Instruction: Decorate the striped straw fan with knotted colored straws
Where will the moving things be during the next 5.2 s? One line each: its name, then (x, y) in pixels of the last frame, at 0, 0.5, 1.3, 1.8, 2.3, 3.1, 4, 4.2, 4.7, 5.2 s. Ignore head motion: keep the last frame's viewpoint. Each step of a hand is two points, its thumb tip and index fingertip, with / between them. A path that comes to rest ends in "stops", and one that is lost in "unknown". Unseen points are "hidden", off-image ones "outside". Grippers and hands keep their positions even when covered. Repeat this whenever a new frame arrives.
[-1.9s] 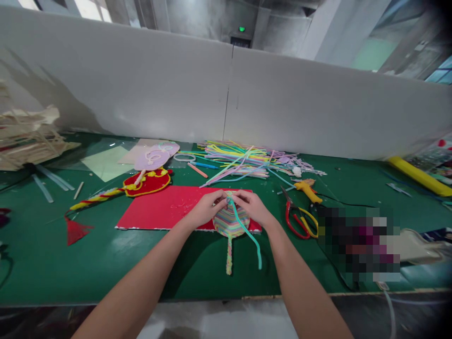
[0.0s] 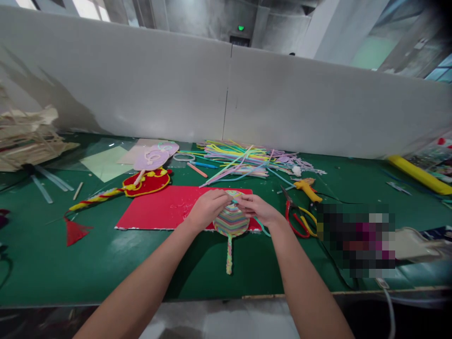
teal knotted pipe cleaner: (257, 220) (230, 196) stops
left hand: (230, 203)/(233, 203) (225, 193)/(228, 199) (227, 196)/(226, 201) (228, 198)/(228, 204) (227, 196)/(227, 202) (229, 198)/(227, 204) (226, 196)/(224, 204) (226, 196)/(224, 204) (227, 197)/(226, 203) (227, 198)/(227, 200)
right hand: (237, 200)/(236, 207) (235, 197)/(232, 198) (232, 200)/(230, 195) (233, 196)/(232, 197) (232, 194)/(232, 197) (234, 194)/(233, 197) (231, 200)/(228, 196) (231, 199)/(228, 196) (233, 195)/(230, 197) (233, 194)/(233, 199)

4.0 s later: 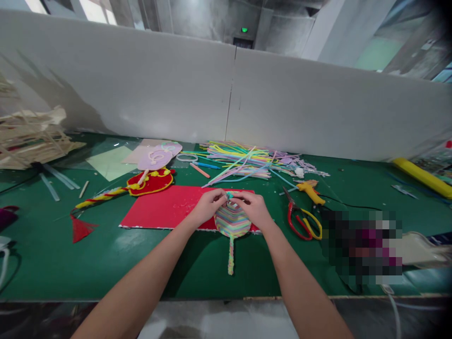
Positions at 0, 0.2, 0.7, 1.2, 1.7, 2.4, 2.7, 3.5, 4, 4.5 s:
striped woven fan: (233, 220) (233, 220) (233, 220) (233, 220) (233, 220) (232, 216) (232, 216) (235, 220) (222, 201) (221, 200)
teal knotted pipe cleaner: (231, 197) (231, 197) (232, 198) (232, 197) (247, 185) (256, 180) (243, 187) (229, 192) (229, 184) (228, 183)
left hand: (228, 197)/(227, 204) (229, 197)/(226, 204) (229, 198)/(228, 203) (229, 198)/(230, 201) (218, 191)/(216, 189) (222, 194)/(219, 191) (217, 188)/(222, 191) (229, 194)/(228, 194) (209, 182)/(209, 181) (208, 181)/(208, 180)
right hand: (233, 200)/(230, 196) (233, 200)/(230, 197) (235, 195)/(233, 197) (236, 195)/(235, 200) (251, 186)/(249, 188) (260, 181)/(258, 183) (248, 186)/(247, 189) (235, 192)/(233, 193) (248, 187)/(247, 189) (246, 187)/(247, 192)

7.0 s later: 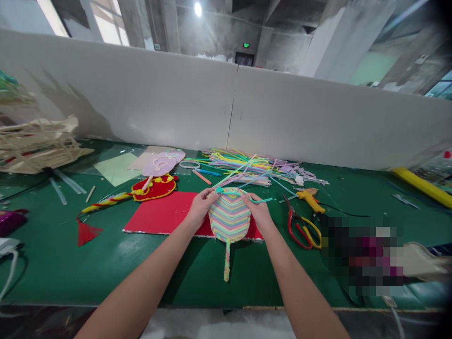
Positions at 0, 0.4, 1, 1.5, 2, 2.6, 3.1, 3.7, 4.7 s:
striped woven fan: (230, 216) (230, 216) (226, 212) (225, 212) (224, 212) (224, 212) (220, 209) (216, 203) (216, 203)
teal knotted pipe cleaner: (239, 193) (240, 193) (235, 191) (231, 195) (229, 198) (232, 198) (226, 198) (221, 192) (225, 191)
left hand: (219, 194)/(218, 190) (218, 192)/(218, 190) (214, 190)/(212, 188) (213, 190)/(210, 188) (212, 190)/(210, 188) (212, 190)/(210, 188) (209, 188)/(206, 187) (201, 186)/(198, 185) (201, 185)/(198, 184)
right hand: (244, 197)/(242, 195) (244, 196)/(242, 198) (247, 195)/(247, 194) (246, 198)/(240, 204) (233, 217)/(227, 208) (227, 213)/(225, 207) (224, 227)/(226, 217) (232, 217)/(229, 213) (246, 198)/(245, 194)

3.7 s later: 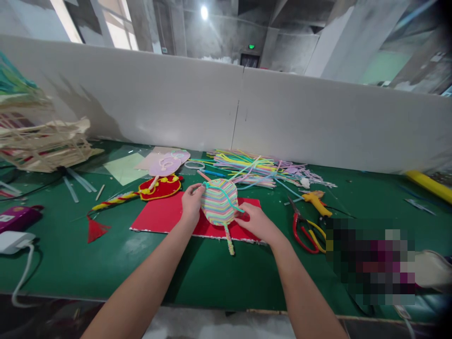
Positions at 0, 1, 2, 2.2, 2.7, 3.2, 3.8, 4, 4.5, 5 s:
striped woven fan: (220, 203) (220, 204) (225, 208) (226, 207) (225, 207) (225, 208) (227, 214) (232, 218) (233, 220) (232, 225)
teal knotted pipe cleaner: (225, 193) (229, 192) (229, 195) (229, 195) (229, 195) (265, 182) (241, 172) stops
left hand: (205, 187)/(203, 185) (205, 186)/(202, 185) (212, 188)/(209, 187) (212, 188)/(209, 187) (212, 187)/(209, 186) (209, 187)/(208, 186) (213, 190)/(212, 189) (217, 192)/(217, 191) (220, 198)/(221, 198) (220, 185)/(219, 181)
right hand: (236, 218)/(233, 214) (250, 199)/(249, 195) (234, 209)/(234, 209) (234, 210)/(235, 209) (234, 210)/(235, 210) (266, 191)/(265, 195) (250, 197)/(252, 190) (254, 195)/(253, 194) (246, 201)/(246, 198) (242, 179)/(242, 179)

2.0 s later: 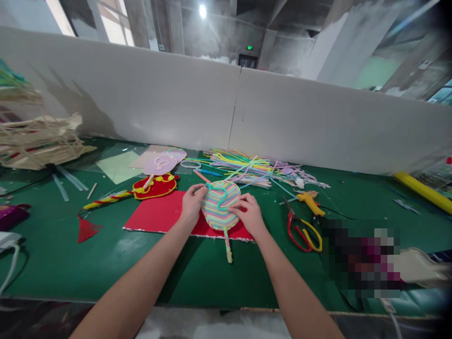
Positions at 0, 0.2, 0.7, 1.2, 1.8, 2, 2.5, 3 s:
striped woven fan: (221, 207) (221, 207) (221, 207) (220, 208) (222, 213) (227, 217) (229, 220) (228, 224)
teal knotted pipe cleaner: (225, 195) (225, 195) (225, 195) (261, 182) (237, 171) stops
left hand: (208, 187)/(205, 186) (208, 187)/(205, 186) (207, 187)/(205, 185) (205, 187)/(204, 185) (208, 189)/(208, 188) (213, 192)/(212, 191) (216, 198)/(216, 198) (216, 184)/(215, 181)
right hand: (229, 209)/(230, 208) (229, 209)/(230, 209) (229, 209)/(230, 209) (261, 191)/(261, 195) (246, 197)/(248, 189) (250, 195)/(248, 194) (242, 200)/(242, 198) (238, 179)/(238, 179)

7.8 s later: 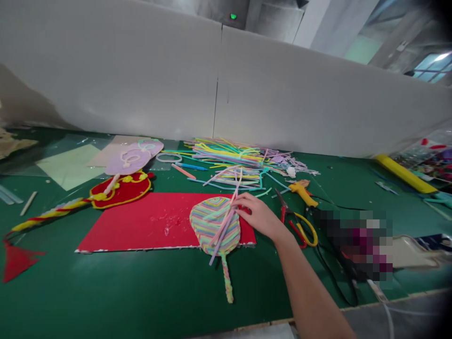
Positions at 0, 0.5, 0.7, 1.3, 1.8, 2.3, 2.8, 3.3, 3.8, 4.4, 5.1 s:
mint green pipe cleaner: (225, 209) (225, 206) (220, 211) (223, 212) (218, 205) stops
right hand: (239, 209)/(229, 205) (229, 210)/(223, 205) (224, 213)/(220, 212) (230, 207)/(226, 209) (226, 209)/(220, 205) (227, 212)/(221, 209) (223, 214)/(215, 209) (224, 212)/(218, 211) (225, 212)/(218, 211) (224, 213)/(219, 211) (222, 213)/(221, 215)

